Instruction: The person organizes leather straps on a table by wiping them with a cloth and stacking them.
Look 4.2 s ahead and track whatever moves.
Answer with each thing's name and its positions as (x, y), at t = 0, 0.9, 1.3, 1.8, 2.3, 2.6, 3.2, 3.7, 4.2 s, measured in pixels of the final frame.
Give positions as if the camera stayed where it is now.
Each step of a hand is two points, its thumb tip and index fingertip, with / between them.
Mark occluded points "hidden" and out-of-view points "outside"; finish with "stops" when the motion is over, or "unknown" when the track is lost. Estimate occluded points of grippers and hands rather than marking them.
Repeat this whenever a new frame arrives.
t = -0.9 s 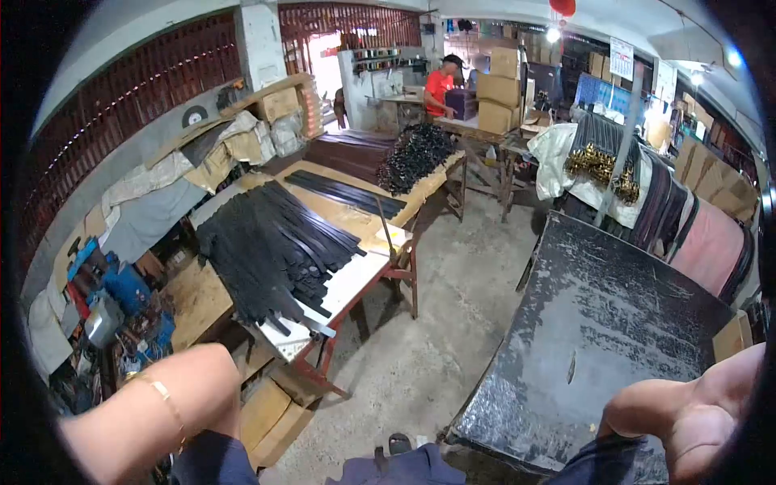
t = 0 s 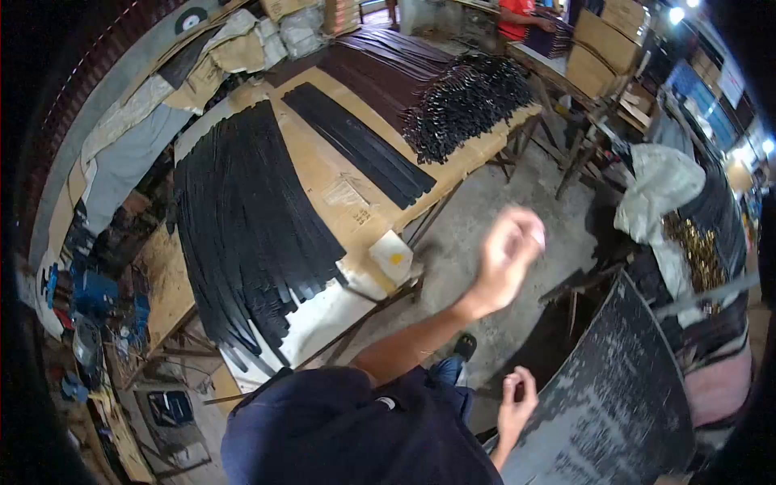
left hand: (525, 242)/(528, 241) (409, 191)/(390, 193) (353, 247)/(335, 265) (607, 273)/(609, 283) (712, 223)/(715, 219) (714, 216)/(717, 211) (672, 191)/(673, 194) (716, 189)/(721, 188) (709, 186)/(711, 179)
right hand: (510, 379)/(516, 370) (478, 177)/(471, 175) (400, 174)/(392, 179) (485, 216)/(480, 226) (549, 241)/(546, 252) (577, 246)/(573, 255) (691, 250)/(693, 251) (722, 216)/(726, 214) (727, 237)/(729, 236)

